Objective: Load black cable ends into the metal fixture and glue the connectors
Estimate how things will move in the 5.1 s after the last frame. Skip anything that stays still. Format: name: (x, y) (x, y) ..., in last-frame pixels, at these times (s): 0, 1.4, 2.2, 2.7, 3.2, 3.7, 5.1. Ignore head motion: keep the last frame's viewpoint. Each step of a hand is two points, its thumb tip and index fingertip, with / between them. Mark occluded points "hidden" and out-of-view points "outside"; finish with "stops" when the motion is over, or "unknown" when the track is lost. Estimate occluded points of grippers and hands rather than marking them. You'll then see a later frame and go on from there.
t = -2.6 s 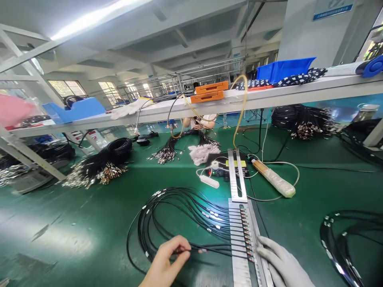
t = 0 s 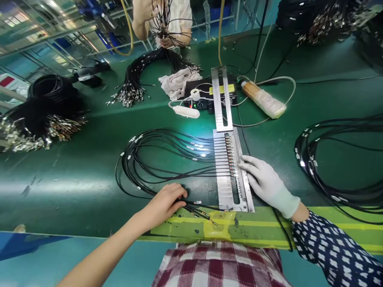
black cable with metal connectors: (188, 202) (223, 175) (220, 178) (217, 180) hidden hidden hidden
black cable with metal connectors: hidden hidden hidden hidden (216, 188) (221, 181) hidden
left hand: (184, 200)/(186, 199) (222, 181)/(231, 178) (218, 183)/(229, 180) (215, 190)/(222, 185) (212, 189)/(219, 188) (220, 186)/(228, 181) (208, 204)/(212, 200)

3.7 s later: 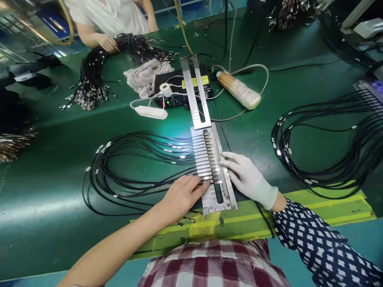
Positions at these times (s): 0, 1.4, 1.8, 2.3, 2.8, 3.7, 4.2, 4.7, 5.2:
black cable with metal connectors: hidden (190, 212) (188, 198) (205, 186) (205, 184) hidden hidden hidden hidden
black cable with metal connectors: hidden hidden hidden hidden hidden (168, 215) (180, 209) (194, 201) (201, 197)
left hand: (200, 188)/(208, 182) (190, 209)/(194, 204) (182, 201)/(188, 199) (202, 192)/(206, 188) (203, 194)/(210, 189) (158, 216)/(167, 215) unknown
right hand: (230, 170)/(219, 163) (230, 172)/(220, 165) (230, 173)/(221, 166) stops

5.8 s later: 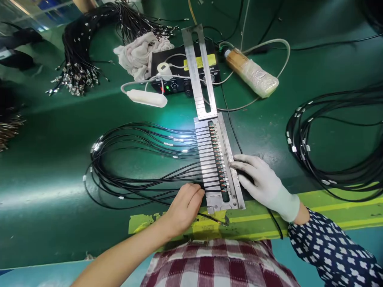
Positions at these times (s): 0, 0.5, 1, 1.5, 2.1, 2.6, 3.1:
black cable with metal connectors: (205, 215) (205, 215) (203, 214) (207, 194) (209, 194) (214, 192) hidden
left hand: (199, 198)/(206, 192) (199, 198)/(210, 192) (198, 212)/(204, 205) (198, 201)/(208, 196) (201, 203)/(213, 197) (217, 207)/(224, 197) (214, 212)/(212, 213)
right hand: (239, 174)/(231, 165) (239, 173)/(231, 164) (238, 172)/(230, 165) (238, 173)/(230, 165) (239, 172)/(230, 165) (240, 171)/(231, 164) (227, 175)/(223, 161)

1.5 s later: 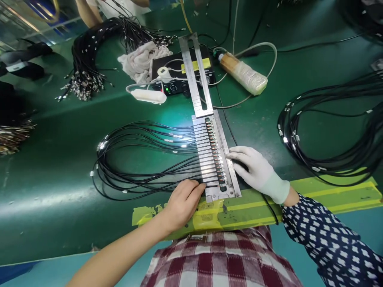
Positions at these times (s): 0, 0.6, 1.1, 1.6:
left hand: (197, 190)/(206, 185) (200, 192)/(211, 187) (215, 196)/(222, 186) (212, 201)/(211, 202)
right hand: (234, 164)/(226, 156) (235, 163)/(226, 156) (235, 161)/(227, 156) (224, 166)/(220, 154)

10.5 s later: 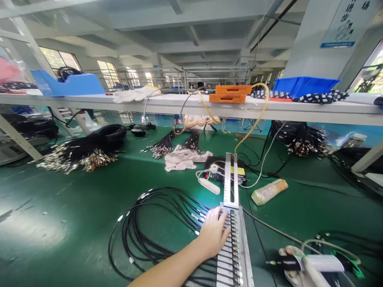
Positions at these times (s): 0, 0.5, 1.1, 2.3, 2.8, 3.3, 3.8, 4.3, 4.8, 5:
black glue syringe with green cap: (314, 263) (279, 220) (270, 231) stops
right hand: (297, 251)/(285, 247) (251, 211)/(251, 210) (242, 219)/(242, 213) stops

